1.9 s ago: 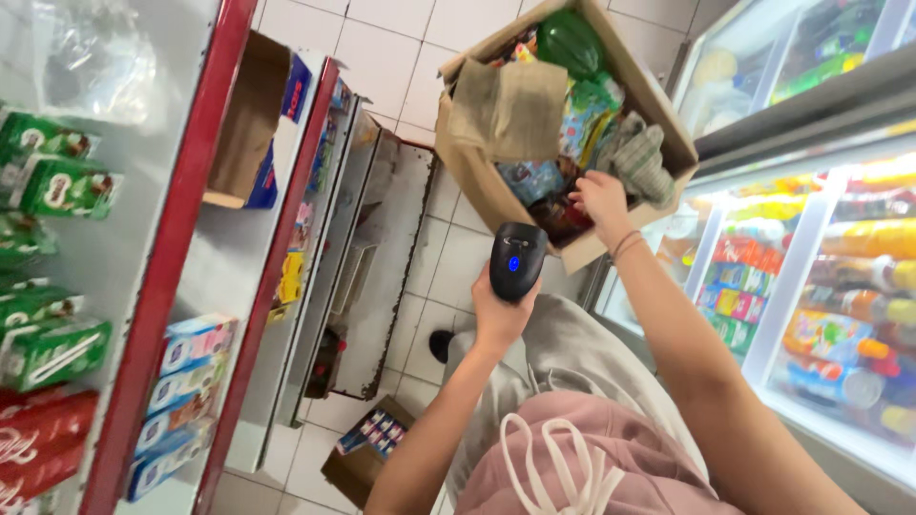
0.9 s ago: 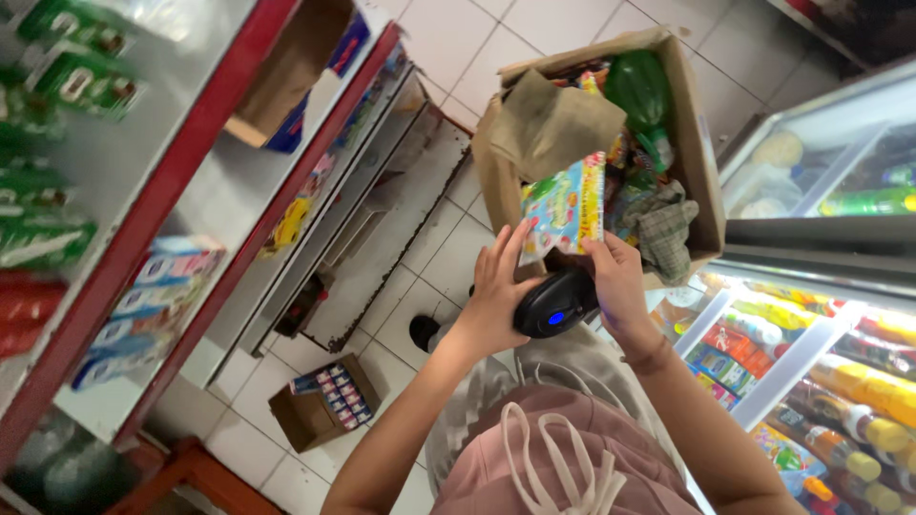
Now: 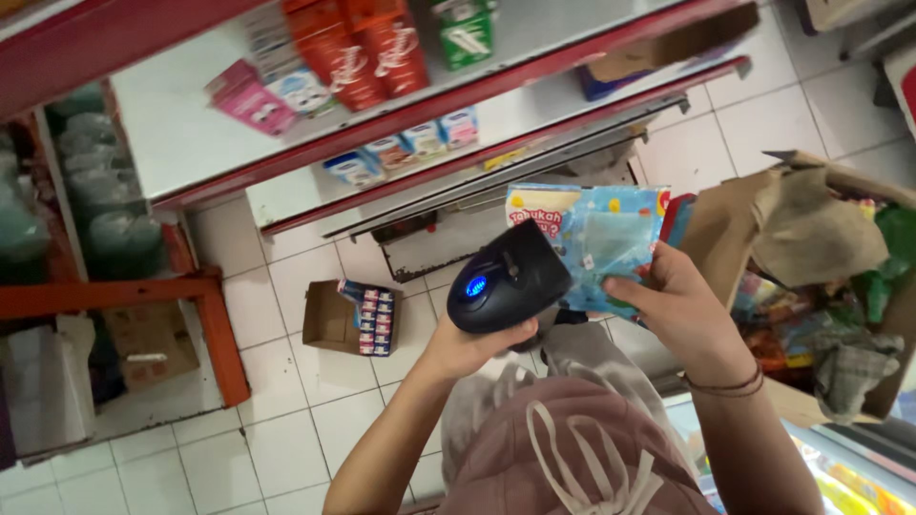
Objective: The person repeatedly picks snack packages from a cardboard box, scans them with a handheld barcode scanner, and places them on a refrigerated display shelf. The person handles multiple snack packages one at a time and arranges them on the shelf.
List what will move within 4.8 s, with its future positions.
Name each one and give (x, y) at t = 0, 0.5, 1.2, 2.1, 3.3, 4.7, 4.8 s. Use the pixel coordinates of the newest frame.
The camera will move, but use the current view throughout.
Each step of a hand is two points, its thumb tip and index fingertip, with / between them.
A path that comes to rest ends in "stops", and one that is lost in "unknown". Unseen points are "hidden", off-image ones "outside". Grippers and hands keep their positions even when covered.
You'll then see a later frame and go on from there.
black handheld barcode scanner: (507, 279) (403, 305) (375, 319) (405, 295) outside (564, 292) (579, 303)
blue and yellow pudding pouch: (591, 243) (526, 191) (466, 185) (476, 177) outside hidden hidden
left hand: (533, 328)/(516, 259) (430, 340)/(406, 299) (403, 360)/(382, 307) (427, 335)/(426, 267) outside (566, 328)/(563, 306) (580, 338)/(576, 317)
right hand: (609, 284)/(600, 253) (550, 229)/(549, 194) (474, 236)/(480, 197) (506, 229)/(538, 142) unknown

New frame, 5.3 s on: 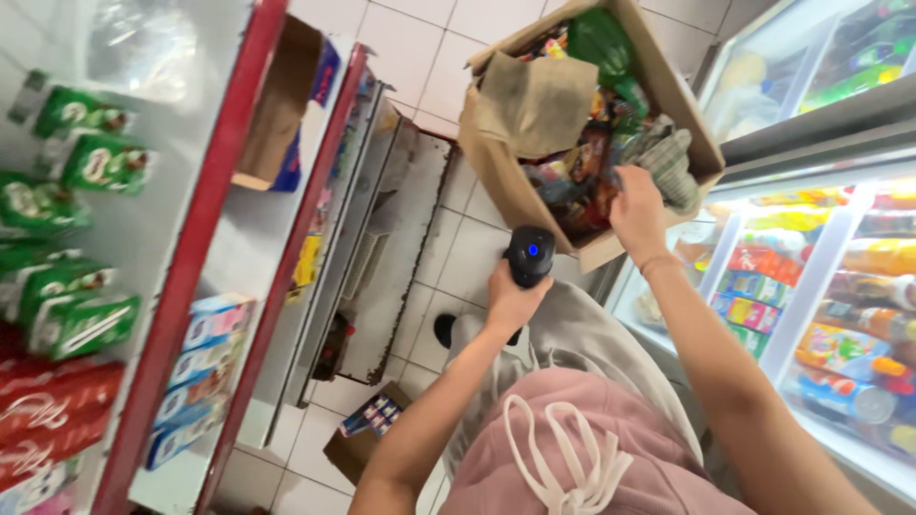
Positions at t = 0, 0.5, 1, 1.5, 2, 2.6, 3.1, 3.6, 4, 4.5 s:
black handheld barcode scanner: (530, 256) (546, 232) (523, 229) (418, 257) (376, 333) (314, 447) (320, 481) outside outside hidden
blue and yellow pudding pouch: hidden hidden (581, 138) (503, 202) (422, 224) (358, 235) (281, 307) (201, 341) (21, 188) hidden
grey-green checked cloth: (664, 160) (650, 160) (594, 197) stops
left hand: (550, 276)/(529, 263) (564, 257)/(543, 246) (545, 264)/(541, 232) (452, 285)/(444, 219) (427, 339)/(401, 315) (351, 455)/(316, 441) (348, 510)/(293, 458) outside/(169, 438) (18, 478)/outside unknown
right hand: (619, 193)/(616, 165) (604, 141)/(610, 129) (605, 149)/(608, 137) (553, 206)/(535, 203) (444, 256)/(428, 220) (376, 277)/(360, 241) (341, 346)/(325, 297) (259, 388)/(204, 321) (87, 254)/outside unknown

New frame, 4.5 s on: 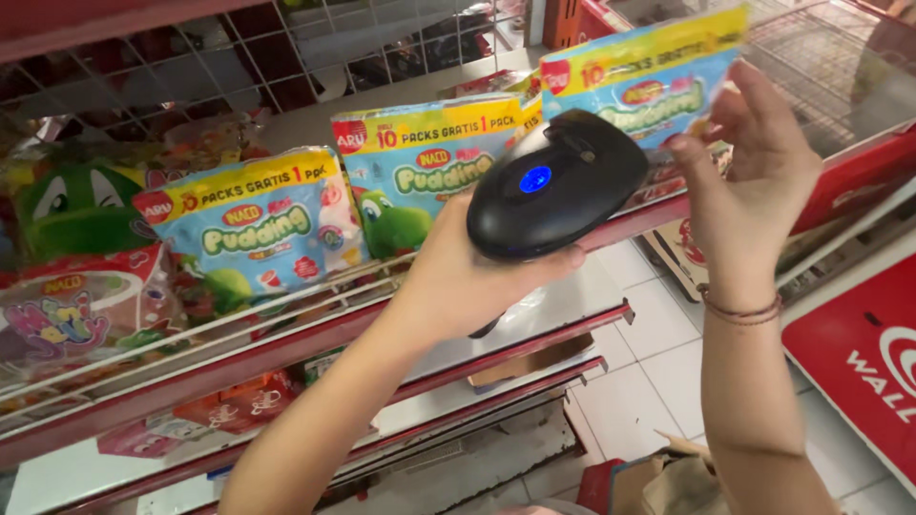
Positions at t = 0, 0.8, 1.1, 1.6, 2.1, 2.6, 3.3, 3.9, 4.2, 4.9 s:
black handheld barcode scanner: (555, 186) (560, 213) (526, 296) (521, 503) outside outside outside (556, 509) outside outside
blue and yellow pudding pouch: (644, 93) (607, 118) (614, 126) hidden hidden hidden hidden hidden hidden hidden
blue and yellow pudding pouch: hidden hidden hidden hidden hidden hidden outside (627, 484) (572, 457) (566, 448)
left hand: (582, 269)/(573, 211) (569, 275)/(574, 219) (536, 341)/(531, 281) outside/(519, 510) outside outside outside outside outside outside
right hand: (671, 143)/(733, 72) (658, 152)/(683, 99) (676, 229)/(711, 190) (612, 506)/(631, 484) outside outside outside outside/(687, 476) outside/(583, 452) (602, 475)/(585, 441)

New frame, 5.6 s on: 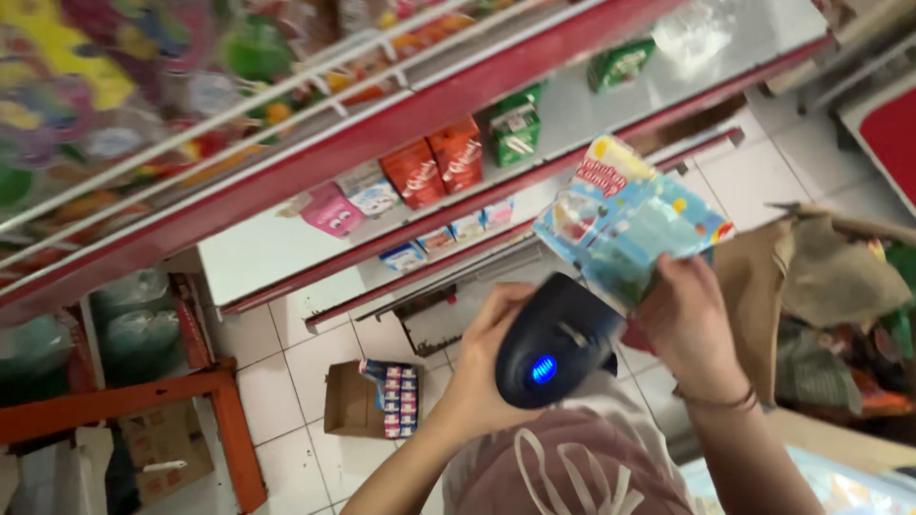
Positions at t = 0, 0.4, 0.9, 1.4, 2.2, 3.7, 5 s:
black handheld barcode scanner: (557, 340) (508, 386) (115, 290) outside (77, 259) (709, 328) (763, 299)
blue and yellow pudding pouch: (630, 223) (534, 201) (378, 68) outside outside stops
left hand: (562, 381)/(555, 310) (500, 397)/(504, 338) (172, 358)/(122, 265) (12, 232)/outside (152, 272)/(42, 233) (722, 355)/(707, 332) (775, 349)/(770, 297)
right hand: (669, 267)/(655, 236) (582, 349)/(521, 247) (330, 138)/(318, 77) (211, 29)/outside (329, 86)/(328, 23) (741, 304)/(754, 289) (881, 311)/(853, 317)

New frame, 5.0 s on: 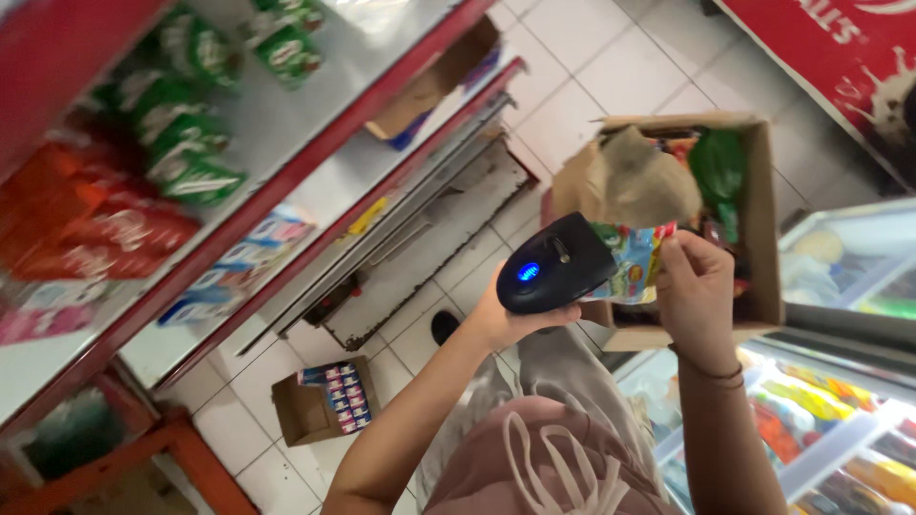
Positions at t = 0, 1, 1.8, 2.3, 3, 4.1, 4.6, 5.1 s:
black handheld barcode scanner: (554, 266) (381, 424) (202, 435) (123, 481) outside outside outside outside
blue and yellow pudding pouch: (630, 262) (307, 252) (240, 254) outside outside outside outside outside
left hand: (570, 316)/(563, 260) (387, 454)/(351, 379) (239, 462)/(194, 417) (142, 498)/(84, 430) outside outside outside outside
right hand: (672, 237)/(652, 250) (368, 267)/(359, 239) (299, 282)/(293, 234) (117, 475)/(102, 388) outside outside outside outside

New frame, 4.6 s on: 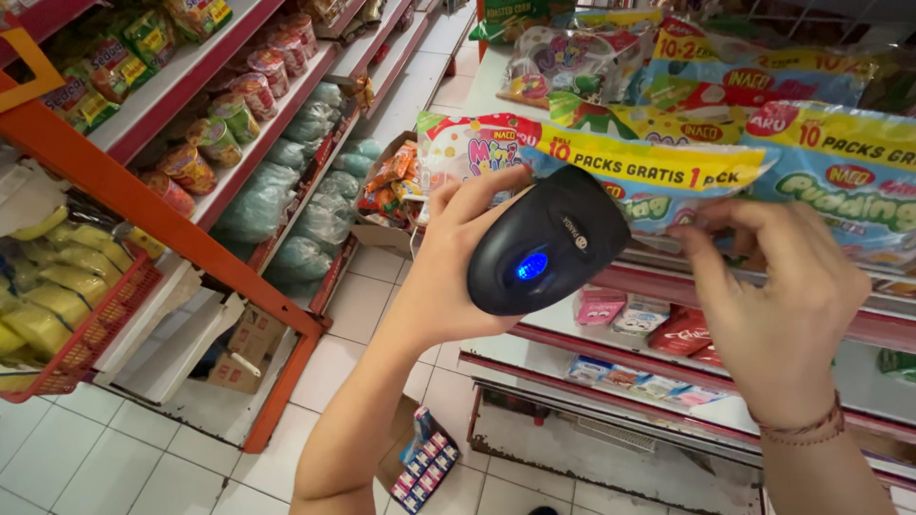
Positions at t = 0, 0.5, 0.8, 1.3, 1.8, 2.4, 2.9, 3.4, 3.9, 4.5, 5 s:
black handheld barcode scanner: (545, 242) (550, 237) (541, 277) (646, 444) outside outside outside outside outside outside outside
left hand: (530, 302)/(541, 205) (536, 296)/(546, 203) (548, 314)/(538, 237) (668, 485)/(657, 479) outside outside outside outside outside outside outside
right hand: (684, 228)/(716, 226) (684, 234)/(708, 223) (697, 255)/(735, 232) (755, 451)/(783, 426) outside outside outside outside outside outside outside

